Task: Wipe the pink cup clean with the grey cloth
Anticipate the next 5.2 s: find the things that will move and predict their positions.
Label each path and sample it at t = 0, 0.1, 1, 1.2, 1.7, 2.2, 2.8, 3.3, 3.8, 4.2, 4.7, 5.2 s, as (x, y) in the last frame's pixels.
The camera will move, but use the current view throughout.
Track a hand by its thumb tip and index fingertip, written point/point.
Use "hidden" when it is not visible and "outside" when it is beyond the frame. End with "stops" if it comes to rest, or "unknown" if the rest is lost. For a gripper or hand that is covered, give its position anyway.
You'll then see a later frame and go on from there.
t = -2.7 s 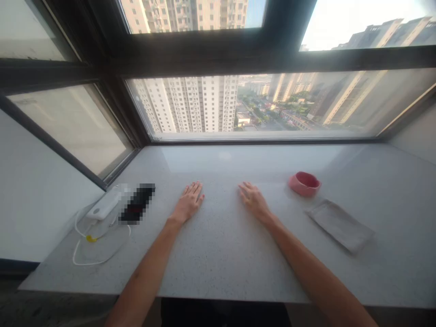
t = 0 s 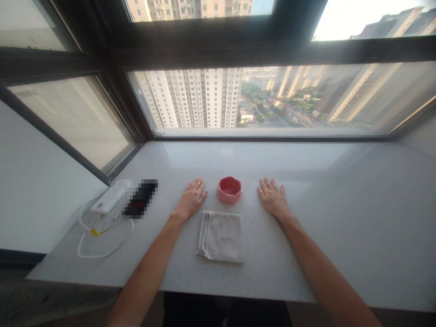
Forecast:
pink faceted cup: (230, 190) (230, 190) (230, 190) (230, 190) (230, 190) (230, 190) (231, 209) (233, 218) (237, 224) (233, 225) (240, 224) (244, 226)
grey cloth: (221, 236) (221, 236) (219, 246) (221, 278) (230, 181) (224, 190) (249, 207) (249, 217) (253, 220) (249, 223) (257, 218) (259, 212)

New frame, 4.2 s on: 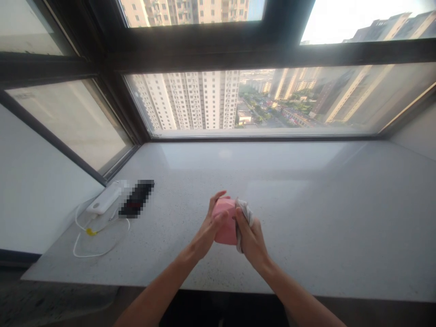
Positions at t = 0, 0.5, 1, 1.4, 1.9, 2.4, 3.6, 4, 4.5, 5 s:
pink faceted cup: (226, 221) (232, 219) (237, 221) (236, 222) (233, 226) (227, 229) (226, 232) (229, 231) (228, 208) (228, 203)
grey cloth: (243, 220) (250, 215) (253, 209) (251, 207) (251, 214) (248, 226) (251, 225) (254, 227) (252, 206) (245, 198)
left hand: (224, 211)/(224, 192) (237, 237)/(224, 192) (249, 261)/(239, 215) (250, 262)/(234, 208) (244, 255)/(232, 213) (217, 224)/(222, 198) (229, 240)/(222, 200) (234, 250)/(221, 200) (229, 210)/(228, 183) (232, 217)/(224, 185)
right hand: (236, 206)/(232, 223) (244, 203)/(234, 215) (250, 200)/(240, 202) (249, 200)/(237, 203) (246, 205)/(233, 213) (236, 226)/(240, 245) (240, 218)/(236, 237) (242, 223)/(240, 241) (240, 204)/(244, 223) (239, 194)/(236, 207)

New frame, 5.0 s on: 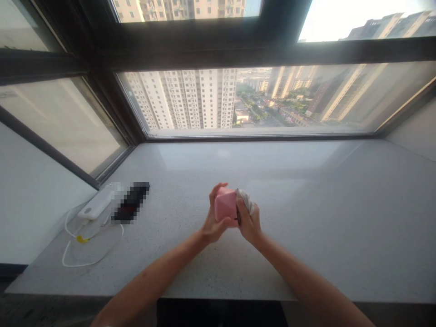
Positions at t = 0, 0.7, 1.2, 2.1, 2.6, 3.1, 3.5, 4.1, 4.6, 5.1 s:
pink faceted cup: (227, 207) (228, 212) (230, 213) (231, 210) (234, 211) (231, 210) (229, 211) (226, 211) (218, 208) (216, 202)
grey cloth: (244, 202) (248, 209) (248, 209) (247, 203) (248, 200) (248, 200) (244, 200) (242, 206) (238, 208) (232, 194)
left hand: (231, 223)/(222, 188) (229, 224)/(221, 190) (231, 235)/(218, 190) (241, 245)/(221, 192) (246, 245)/(227, 198) (238, 229)/(223, 189) (232, 228)/(224, 192) (231, 234)/(224, 197) (210, 194)/(225, 189) (207, 191)/(219, 191)
right hand: (237, 198)/(234, 211) (238, 206)/(239, 220) (238, 207)/(240, 223) (242, 194)/(235, 205) (244, 191)/(236, 199) (240, 195)/(236, 210) (239, 197)/(233, 212) (236, 193)/(230, 202) (235, 207)/(247, 219) (229, 203)/(229, 186)

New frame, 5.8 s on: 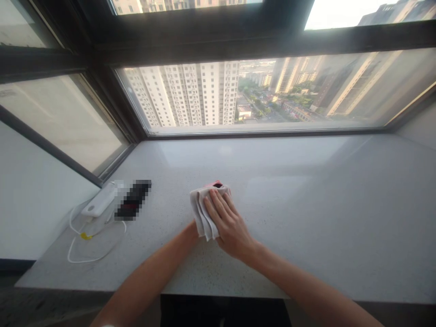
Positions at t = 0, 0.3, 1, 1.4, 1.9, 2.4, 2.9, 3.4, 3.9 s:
pink faceted cup: (217, 198) (222, 205) (217, 201) (219, 206) (223, 208) (226, 218) (228, 219) (222, 205) (224, 210)
grey cloth: (208, 211) (237, 179) (230, 209) (240, 212) (232, 228) (232, 204) (239, 203) (237, 211) (250, 221)
left hand: (208, 194)/(217, 184) (211, 190)/(226, 189) (210, 192)/(220, 182) (215, 213)/(217, 190) (213, 196)/(228, 190) (222, 195)/(236, 209) (225, 197)/(241, 212) (218, 200)/(225, 186) (220, 224)/(225, 191)
right hand: (214, 224)/(208, 198) (245, 178)/(244, 166) (229, 200)/(220, 211) (239, 197)/(229, 197) (240, 228)/(230, 239) (253, 233)/(238, 237) (240, 228)/(232, 226) (242, 219)/(233, 223) (247, 204)/(241, 202)

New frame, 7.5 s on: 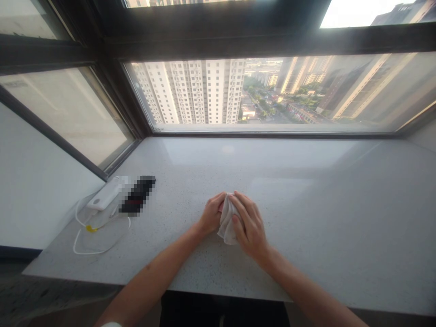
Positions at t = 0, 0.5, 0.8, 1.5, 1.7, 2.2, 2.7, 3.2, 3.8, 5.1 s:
pink faceted cup: hidden (231, 207) (232, 207) (233, 207) (234, 207) (226, 202) (218, 198) (218, 200) (219, 203) hidden
grey cloth: (230, 219) (240, 211) (231, 209) (228, 210) (245, 215) (220, 216) (217, 210) (233, 213) (224, 219) (219, 226)
left hand: (232, 205)/(231, 205) (231, 207)/(234, 197) (231, 206)/(234, 202) (232, 207)/(234, 207) (227, 209)/(233, 197) unknown
right hand: (235, 211)/(227, 194) (248, 196)/(235, 195) (241, 199)/(232, 193) (235, 203)/(229, 193) (253, 199)/(239, 200) (229, 218)/(227, 198) (225, 207)/(220, 186) (211, 207)/(205, 187) (228, 219)/(219, 195) (230, 224)/(219, 204)

